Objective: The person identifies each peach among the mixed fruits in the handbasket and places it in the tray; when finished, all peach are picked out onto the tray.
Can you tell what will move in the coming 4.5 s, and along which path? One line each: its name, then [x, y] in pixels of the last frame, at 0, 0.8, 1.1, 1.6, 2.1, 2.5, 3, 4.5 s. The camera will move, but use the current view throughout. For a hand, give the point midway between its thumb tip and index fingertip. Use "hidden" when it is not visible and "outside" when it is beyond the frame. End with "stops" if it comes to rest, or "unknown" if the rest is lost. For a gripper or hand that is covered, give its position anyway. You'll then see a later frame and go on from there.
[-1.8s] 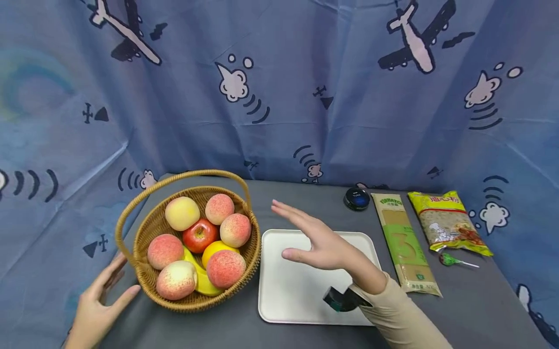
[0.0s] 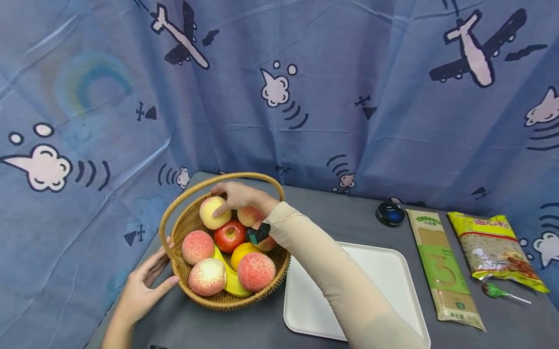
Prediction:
yellow peach with pink blush: [215, 212] [216, 211] [243, 218] [318, 221] [319, 241] stops
right hand: [222, 204] [228, 206] [257, 215] [332, 224] [331, 241] [328, 246] [330, 240] [262, 266]

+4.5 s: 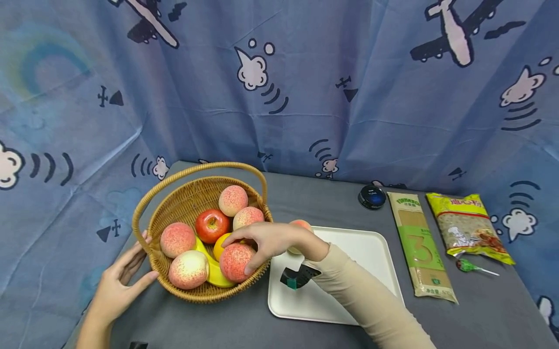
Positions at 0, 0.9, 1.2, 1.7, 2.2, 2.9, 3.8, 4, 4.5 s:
reddish speckled peach: [238, 262] [313, 230] [339, 237] stops
right hand: [243, 258] [325, 228] [349, 231] [345, 233] [349, 225] [269, 220] [182, 224] [182, 232] [182, 230]

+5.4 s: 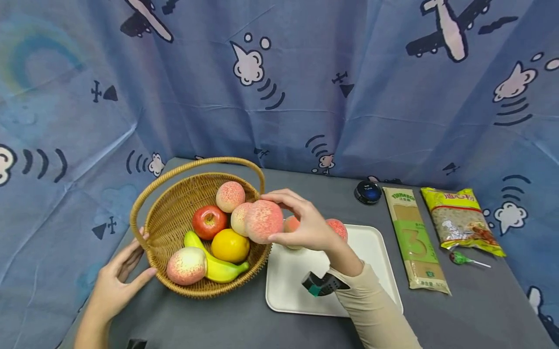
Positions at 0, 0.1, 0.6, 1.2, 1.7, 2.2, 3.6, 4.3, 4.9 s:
pink speckled peach: [264, 221] [285, 221] [362, 224] [367, 238] stops
right hand: [274, 219] [295, 217] [374, 221] [379, 231] [381, 233] [379, 224] [192, 229] [188, 255] [190, 258]

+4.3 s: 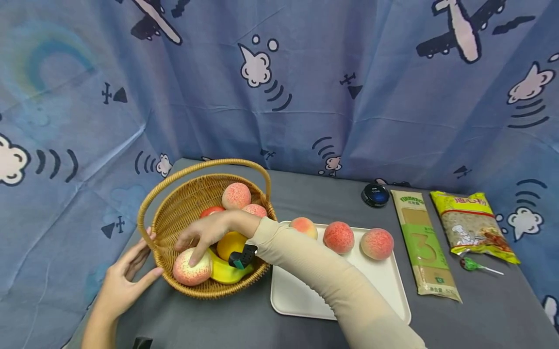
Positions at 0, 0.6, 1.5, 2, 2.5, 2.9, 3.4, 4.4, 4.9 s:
cream and pink peach: [192, 267] [190, 262] [261, 231] [301, 258] [297, 273] [302, 277] stops
right hand: [193, 256] [196, 258] [274, 228] [315, 255] [309, 270] [313, 274] [319, 270] [240, 196] [239, 189]

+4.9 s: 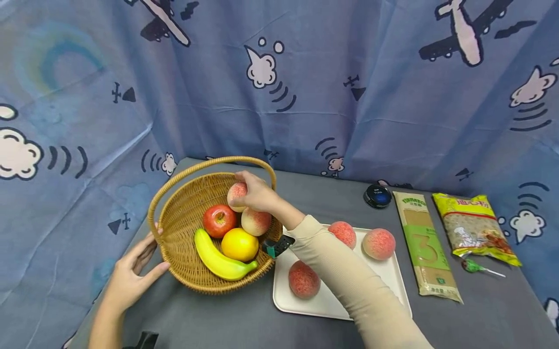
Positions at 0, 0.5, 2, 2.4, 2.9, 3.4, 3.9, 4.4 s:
pale pink speckled peach: [240, 197] [237, 197] [230, 195] [223, 194] [249, 210] [324, 244] [346, 278] [348, 281]
right hand: [243, 188] [245, 189] [237, 192] [230, 191] [258, 209] [333, 244] [354, 273] [356, 275]

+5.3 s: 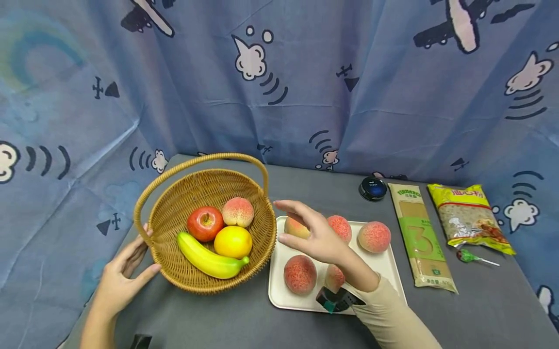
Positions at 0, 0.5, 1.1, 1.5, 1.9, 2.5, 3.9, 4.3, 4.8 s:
pink and yellow peach: [238, 213] [238, 213] [238, 213] [236, 214] [234, 213] [236, 214] [231, 210] [223, 203] [239, 211]
right hand: [286, 219] [236, 184] [230, 194] [232, 200] [237, 200] [241, 207] [240, 208] [232, 202] [251, 210]

